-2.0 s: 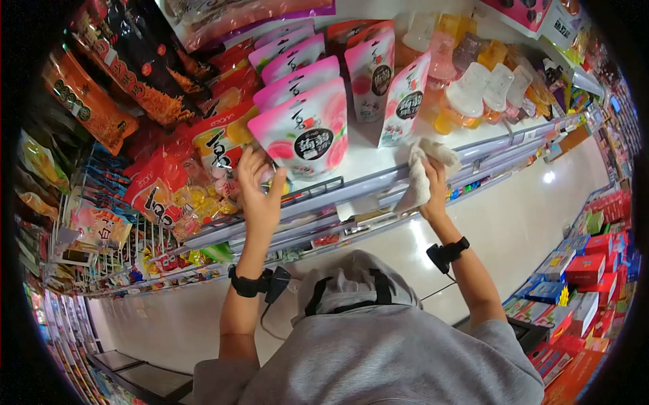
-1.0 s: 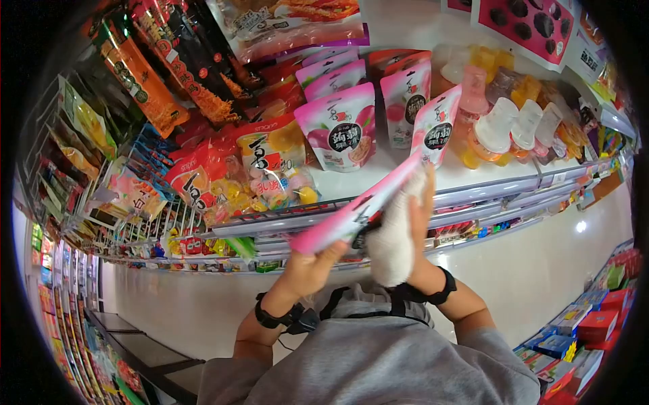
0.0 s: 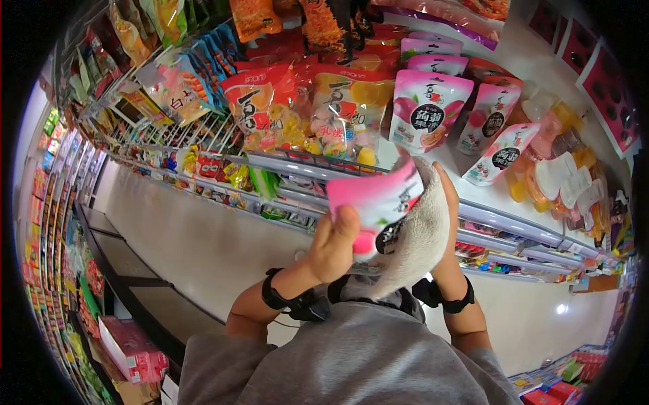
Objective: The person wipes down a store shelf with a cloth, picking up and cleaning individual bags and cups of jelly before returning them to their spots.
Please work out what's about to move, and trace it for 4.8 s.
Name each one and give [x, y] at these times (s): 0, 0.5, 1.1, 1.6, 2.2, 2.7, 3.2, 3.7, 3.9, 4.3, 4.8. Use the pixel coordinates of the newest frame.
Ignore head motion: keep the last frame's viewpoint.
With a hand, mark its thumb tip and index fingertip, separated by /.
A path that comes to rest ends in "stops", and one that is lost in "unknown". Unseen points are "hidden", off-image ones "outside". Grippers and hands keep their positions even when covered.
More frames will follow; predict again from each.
white cleaning cloth: [418, 233] [414, 224] [390, 243] [329, 208] [327, 208] [400, 227] [465, 243] [518, 275] [517, 272] [505, 269] [473, 251]
pink peach jelly pouch: [380, 208] [376, 182] [327, 169] [394, 231] [390, 276] [357, 286] [440, 175] [504, 163] [499, 157] [506, 163] [506, 166]
left hand: [348, 210]/[386, 194] [379, 213]/[379, 202] [331, 189]/[340, 189] [370, 239]/[368, 209] [358, 250]/[363, 240] [343, 271]/[343, 250] [443, 213]/[443, 197] [495, 189]/[493, 184] [496, 188]/[489, 180] [502, 195]/[485, 169] [424, 118]/[393, 88]
right hand: [402, 215]/[433, 167] [399, 205]/[415, 182] [377, 229]/[390, 200] [403, 230]/[375, 220] [428, 269]/[416, 239] [378, 264]/[388, 232] [463, 246]/[474, 218] [519, 268]/[515, 256] [515, 271]/[515, 253] [502, 267]/[499, 250] [465, 251]/[466, 236]

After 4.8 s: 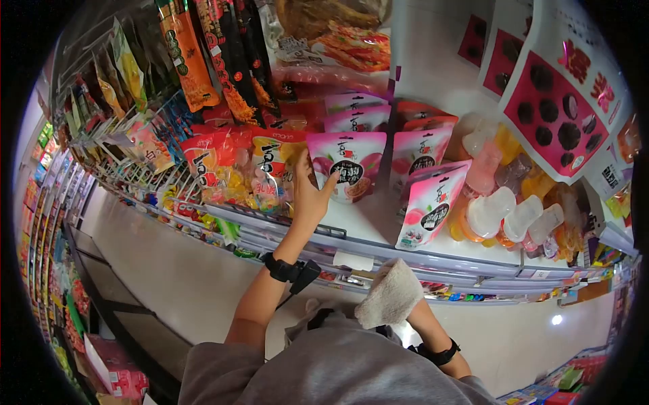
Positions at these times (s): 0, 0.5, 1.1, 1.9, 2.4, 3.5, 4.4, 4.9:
white cleaning cloth: [390, 295] [368, 286] [295, 268] [269, 285] [244, 294] [260, 274] [345, 192] [367, 190]
magenta passion fruit jelly pouch: [347, 167] [352, 178] [271, 249] [240, 261] [203, 255] [220, 225] [210, 229] [218, 228]
left hand: [338, 175]/[309, 150] [341, 174]/[341, 172] [254, 248]/[264, 239] [236, 269]/[241, 250] [194, 239]/[208, 244] [200, 225]/[214, 217] [217, 246]/[216, 231] [222, 248]/[222, 230]
right hand: [382, 294]/[383, 280] [354, 283]/[358, 261] [282, 247]/[322, 201] [261, 271]/[276, 262] [237, 290]/[250, 266] [260, 258]/[272, 240] [339, 226]/[334, 198] [342, 215]/[346, 199]

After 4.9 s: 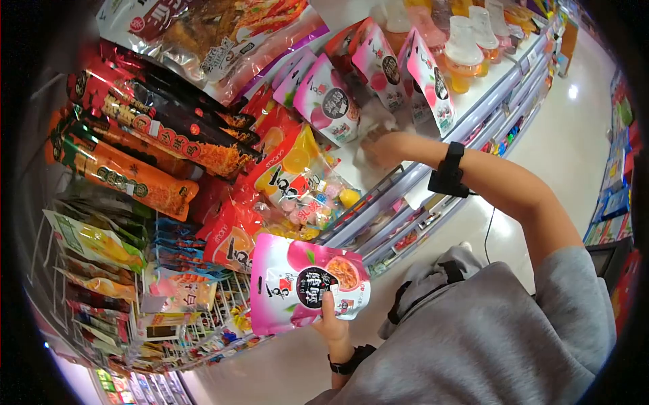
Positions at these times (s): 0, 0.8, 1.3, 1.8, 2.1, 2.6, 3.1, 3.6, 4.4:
white cleaning cloth: [373, 134] [376, 143] [487, 127] [524, 83] [512, 66] [510, 63] [505, 84] [504, 113] [504, 135]
magenta passion fruit jelly pouch: [307, 285] [315, 250] [382, 117] [389, 95] [376, 111] [377, 140] [376, 143] [376, 144] [389, 112]
left hand: [328, 295]/[311, 283] [334, 264]/[321, 248] [411, 124]/[399, 120] [431, 118]/[389, 110] [355, 121]/[317, 120] [348, 138]/[322, 138] [374, 156]/[340, 168] [364, 168]/[354, 162] [423, 130]/[407, 130]
right hand: [378, 170]/[367, 159] [403, 166]/[381, 158] [524, 152]/[509, 140] [554, 95]/[544, 84] [543, 73]/[534, 65] [545, 72]/[533, 63] [540, 87]/[530, 80] [537, 111]/[528, 109] [541, 138]/[529, 139]

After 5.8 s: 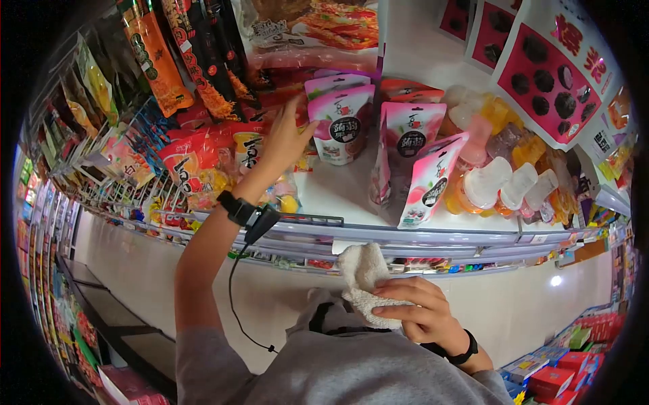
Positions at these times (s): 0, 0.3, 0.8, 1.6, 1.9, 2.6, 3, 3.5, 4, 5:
white cleaning cloth: [367, 283] [341, 280] [317, 267] [267, 255] [300, 271] [352, 282] [299, 295] [321, 288] [306, 346] [299, 318]
magenta passion fruit jelly pouch: [342, 126] [345, 132] [306, 133] [232, 228] [266, 230] [265, 243] [259, 250] [248, 259] [257, 258] [250, 246]
left hand: [313, 122]/[300, 93] [340, 125]/[340, 124] [289, 129]/[298, 145] [204, 226]/[231, 209] [233, 226]/[256, 211] [251, 250]/[274, 235] [252, 257]/[271, 241] [258, 282]/[265, 261] [272, 297]/[261, 270] [267, 273]/[264, 262]
right hand: [409, 309]/[380, 308] [378, 312]/[347, 306] [349, 299]/[321, 278] [265, 258]/[287, 211] [297, 270]/[323, 240] [343, 291]/[378, 286] [301, 315]/[302, 285] [315, 291]/[321, 280] [286, 324]/[277, 311] [292, 307]/[292, 291]

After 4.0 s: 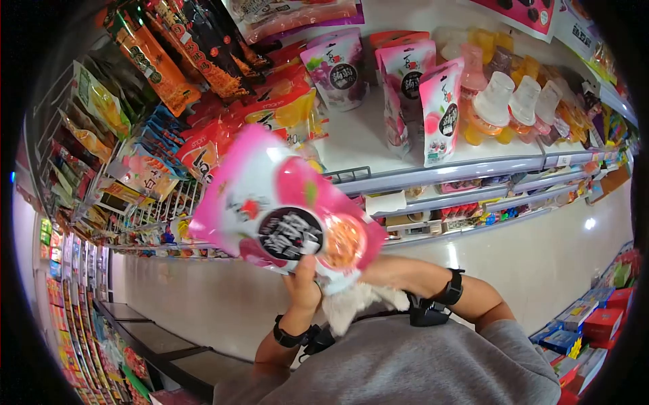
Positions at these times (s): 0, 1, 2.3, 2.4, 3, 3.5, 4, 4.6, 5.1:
white cleaning cloth: [357, 302] [344, 276] [365, 249] [361, 248] [372, 253] [376, 259] [384, 171] [215, 211] [200, 237]
magenta passion fruit jelly pouch: [289, 218] [280, 209] [371, 116] stops
purple grape jelly pouch: [339, 72] [339, 72] [339, 72] [339, 72] [345, 75] [341, 81] [299, 153] [222, 241] [192, 241]
left hand: [312, 255]/[296, 232] [303, 232]/[298, 224] [314, 108]/[305, 86] [314, 89]/[303, 71] [338, 67]/[332, 58] [335, 81]/[330, 92] [262, 162]/[284, 183] [177, 263]/[193, 235] [190, 281]/[187, 256]
right hand: [331, 278]/[319, 271] [335, 263]/[332, 249] [365, 244]/[374, 239] [361, 245]/[369, 239] [372, 250]/[381, 247] [378, 257]/[382, 250] [387, 191]/[401, 150] [214, 234]/[214, 189] [191, 249]/[203, 226]

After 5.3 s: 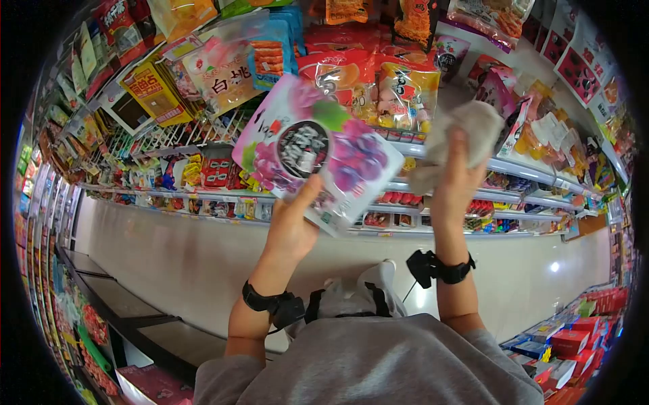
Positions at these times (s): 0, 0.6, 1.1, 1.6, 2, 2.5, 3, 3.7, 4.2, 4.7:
white cleaning cloth: [461, 139] [339, 195] [359, 209] [321, 260] [362, 272] [460, 213] [524, 196] [541, 197] [540, 196] [534, 197]
purple grape jelly pouch: [312, 152] [261, 176] [251, 188] [251, 184] [317, 167] [432, 134] [490, 76] [455, 66] [459, 69] [513, 70]
left hand: [318, 181]/[317, 163] [268, 184]/[290, 169] [275, 198]/[293, 176] [261, 201]/[282, 187] [307, 199]/[323, 192] [406, 176]/[399, 162] [468, 94]/[460, 90] [441, 78]/[434, 74] [443, 79]/[427, 69] [488, 124]/[468, 100]
right hand: [457, 132]/[462, 125] [340, 212]/[346, 176] [341, 194]/[347, 176] [314, 258]/[305, 238] [359, 243]/[338, 240] [474, 185]/[459, 181] [533, 184]/[522, 180] [550, 184]/[538, 181] [550, 181]/[536, 177] [542, 183]/[529, 181]

